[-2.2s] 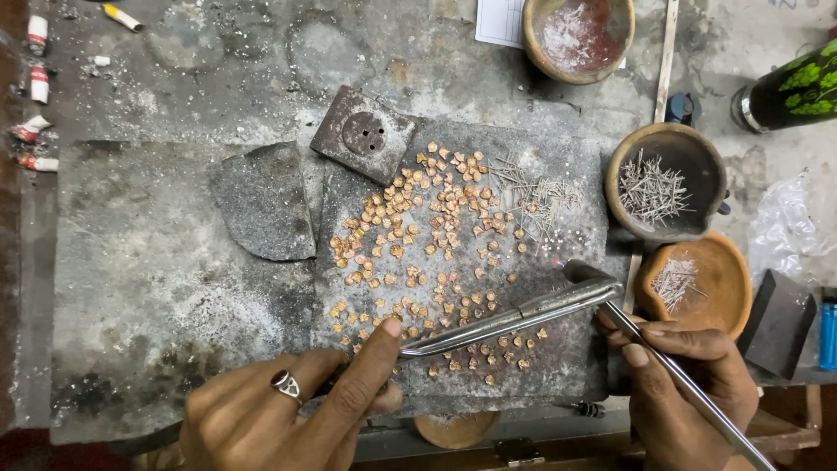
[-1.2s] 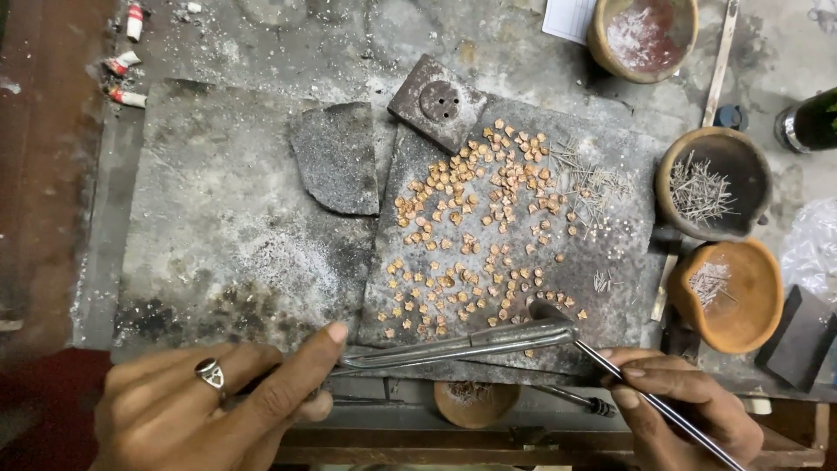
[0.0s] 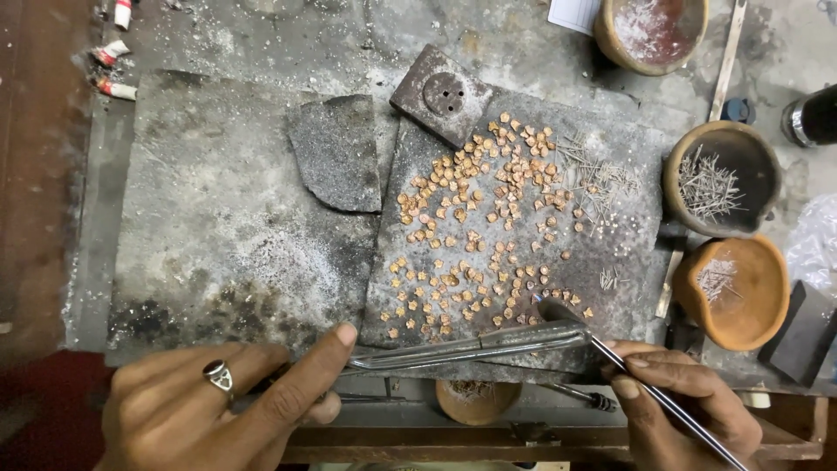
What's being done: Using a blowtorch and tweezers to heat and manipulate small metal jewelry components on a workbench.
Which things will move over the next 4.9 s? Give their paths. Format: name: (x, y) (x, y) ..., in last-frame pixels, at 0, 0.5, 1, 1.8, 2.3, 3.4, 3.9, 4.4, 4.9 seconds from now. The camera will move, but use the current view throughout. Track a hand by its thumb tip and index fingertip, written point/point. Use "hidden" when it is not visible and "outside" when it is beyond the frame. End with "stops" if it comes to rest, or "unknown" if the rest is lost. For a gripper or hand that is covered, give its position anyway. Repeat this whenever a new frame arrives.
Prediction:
metal blowtorch: (429, 355) (430, 356) (432, 354) (404, 332) (389, 335) (484, 315) (504, 301) (527, 302) (556, 299)
long steel tweezers: (660, 396) (664, 395) (662, 395) (657, 386) (653, 385) (787, 321) (775, 316) (775, 329) (752, 377)
left hand: (333, 370)/(345, 340) (337, 373)/(345, 342) (340, 375)/(349, 340) (270, 344)/(296, 322) (269, 348)/(276, 314) (356, 330)/(372, 297) (390, 320)/(413, 290) (420, 337)/(436, 290) (466, 326)/(480, 282)
right hand: (619, 379)/(631, 365) (621, 374)/(631, 367) (620, 374)/(630, 368) (620, 371)/(629, 364) (616, 376)/(631, 367) (775, 335)/(788, 311) (753, 326)/(759, 300) (750, 331)/(755, 312) (706, 350)/(730, 345)

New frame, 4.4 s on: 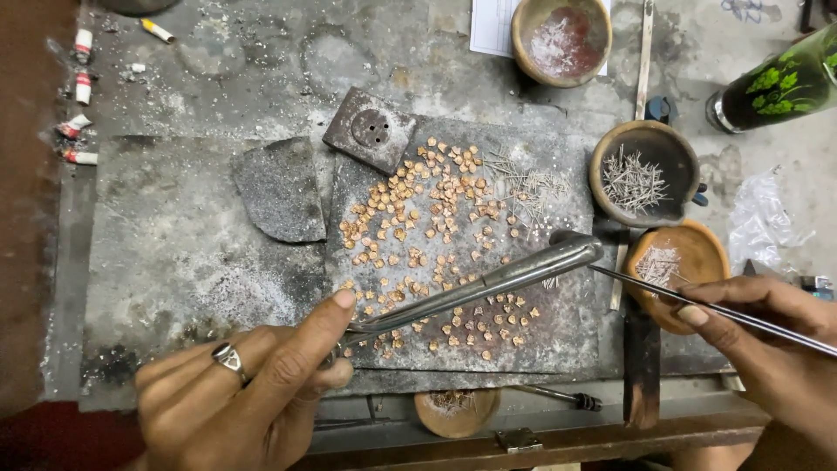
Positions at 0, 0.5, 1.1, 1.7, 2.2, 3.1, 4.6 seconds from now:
metal blowtorch: (434, 305) (460, 300) (463, 301) (472, 313) (463, 305) (475, 300) (304, 376)
long steel tweezers: (713, 309) (696, 358) (678, 357) (677, 355) (667, 345) (670, 343) (580, 390)
left hand: (338, 346)/(348, 302) (382, 332)/(388, 291) (394, 333)/(397, 293) (404, 343)/(407, 311) (395, 338)/(396, 303) (410, 324)/(414, 296) (177, 397)/(183, 381)
right hand: (691, 313)/(694, 295) (653, 336)/(673, 329) (627, 331)/(643, 323) (637, 334)/(650, 332) (631, 330)/(644, 326) (632, 321)/(643, 318) (557, 387)/(568, 380)

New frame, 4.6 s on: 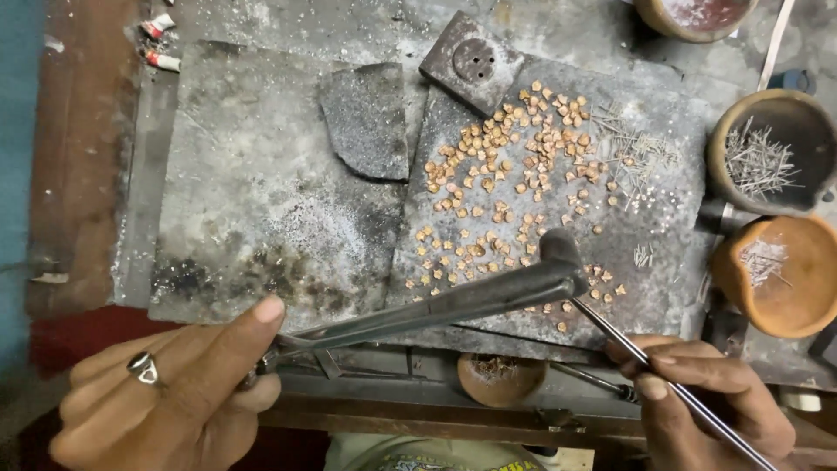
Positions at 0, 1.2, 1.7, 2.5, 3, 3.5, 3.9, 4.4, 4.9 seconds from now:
metal blowtorch: (386, 322) (406, 328) (407, 324) (394, 313) (320, 330) (405, 295) (538, 285) (585, 275) (591, 275)
long steel tweezers: (671, 383) (642, 377) (641, 376) (639, 372) (646, 390) (791, 369) (788, 371) (796, 385) (792, 370)
left hand: (256, 322)/(270, 306) (318, 336)/(321, 307) (322, 337)/(325, 307) (289, 314)/(291, 297) (245, 343)/(194, 290) (291, 407)/(312, 275) (387, 307)/(453, 248) (475, 271)/(514, 240) (483, 265)/(516, 249)
right hand: (643, 376)/(656, 370) (606, 357)/(622, 351) (606, 356)/(621, 349) (607, 353)/(622, 347) (602, 367)/(626, 351) (745, 347)/(772, 338) (734, 342)/(756, 334) (725, 353)/(743, 351) (733, 331)/(754, 321)

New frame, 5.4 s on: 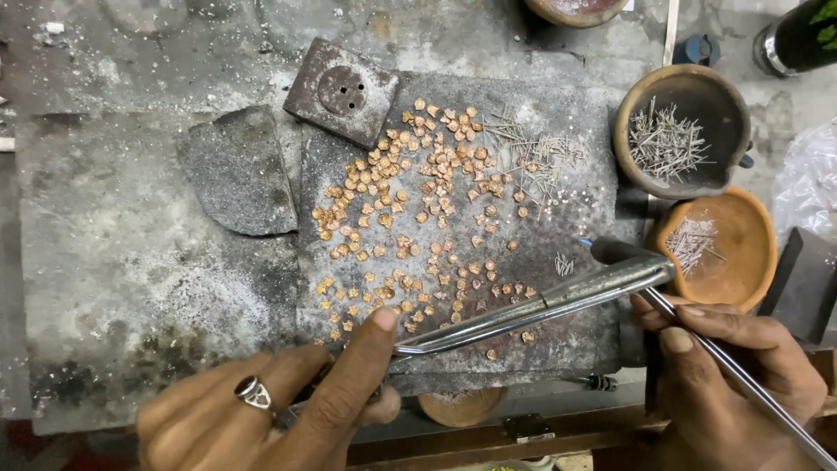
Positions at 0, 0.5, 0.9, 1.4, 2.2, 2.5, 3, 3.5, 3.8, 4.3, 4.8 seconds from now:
metal blowtorch: (477, 327) (483, 330) (489, 334) (498, 332) (499, 331) (446, 323) (444, 333) (443, 333) (442, 333) (430, 331) (426, 330)
long steel tweezers: (726, 364) (728, 370) (732, 374) (731, 374) (730, 374) (734, 347) (745, 271) (726, 211) (742, 283) (703, 349) (736, 281)
left hand: (355, 335)/(390, 307) (376, 332)/(400, 311) (412, 356)/(406, 310) (431, 344)/(420, 309) (416, 345)/(421, 313) (303, 416)/(326, 300) (312, 368)/(326, 314) (272, 367)/(333, 324) (298, 359)/(331, 327) (265, 367)/(316, 327) (265, 361)/(314, 323)
right hand: (671, 324)/(689, 322) (673, 330)/(687, 326) (682, 333)/(699, 333) (679, 333)/(695, 331) (678, 336)/(696, 332) (717, 329)/(733, 323) (732, 263)/(717, 270) (688, 194)/(715, 215) (724, 268)/(745, 272) (641, 304)/(662, 315) (710, 259)/(734, 276)

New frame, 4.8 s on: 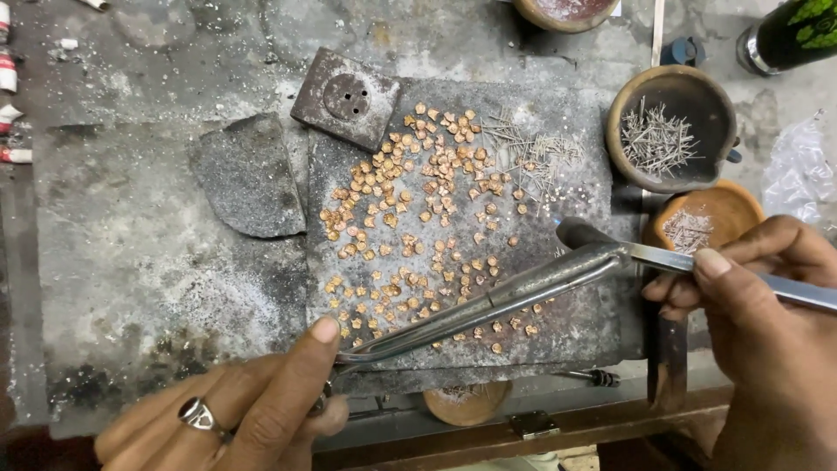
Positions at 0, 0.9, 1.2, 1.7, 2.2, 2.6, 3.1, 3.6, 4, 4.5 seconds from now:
metal blowtorch: (434, 328) (446, 329) (454, 329) (478, 325) (489, 319) (486, 320) (439, 317) (351, 328) (269, 435) (305, 428)
long steel tweezers: (726, 275) (695, 341) (714, 336) (706, 335) (709, 334) (706, 333) (701, 334) (704, 340) (607, 402) (603, 378)
left hand: (281, 362)/(329, 323) (357, 353)/(361, 328) (357, 352)/(368, 323) (412, 350)/(401, 324) (427, 353)/(414, 314) (425, 354)/(416, 316) (288, 352)/(336, 328) (211, 443)/(196, 363) outside/(125, 469) (208, 465)/(193, 442)
right hand: (701, 255)/(723, 270) (637, 314)/(658, 298) (684, 313)/(701, 312) (670, 310)/(697, 316) (669, 308)/(696, 314) (668, 307)/(695, 313) (666, 313)/(690, 312) (695, 325)/(707, 324) (604, 414)/(607, 396) (581, 370)/(599, 371)

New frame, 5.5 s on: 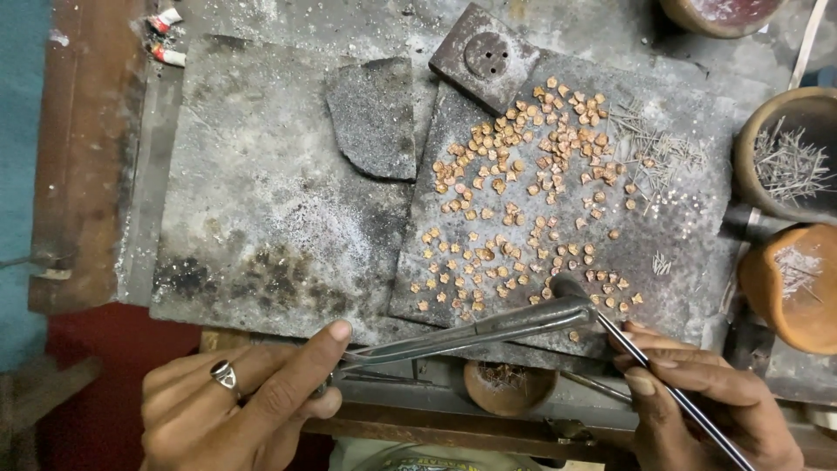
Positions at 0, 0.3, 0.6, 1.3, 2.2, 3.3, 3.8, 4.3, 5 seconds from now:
metal blowtorch: (425, 344) (425, 342) (426, 340) (377, 325) (428, 293) (447, 266) (454, 277) (456, 278) (439, 291)
long steel tweezers: (671, 390) (670, 388) (666, 385) (651, 377) (801, 381) (825, 332) (815, 244) (819, 327) (829, 359)
left hand: (334, 353)/(339, 330) (333, 351)/(343, 326) (335, 351)/(342, 325) (261, 342)/(272, 314) (268, 326)/(306, 289) (338, 293)/(338, 255) (347, 304)/(348, 260) (345, 296)/(355, 261) (319, 297)/(346, 275)
right hand: (642, 365)/(657, 373) (640, 371)/(655, 374) (641, 371)/(656, 375) (636, 374)/(651, 371) (790, 385)/(828, 377) (804, 335)/(835, 316) (761, 247)/(782, 222) (808, 334)/(795, 316) (776, 319)/(808, 314)

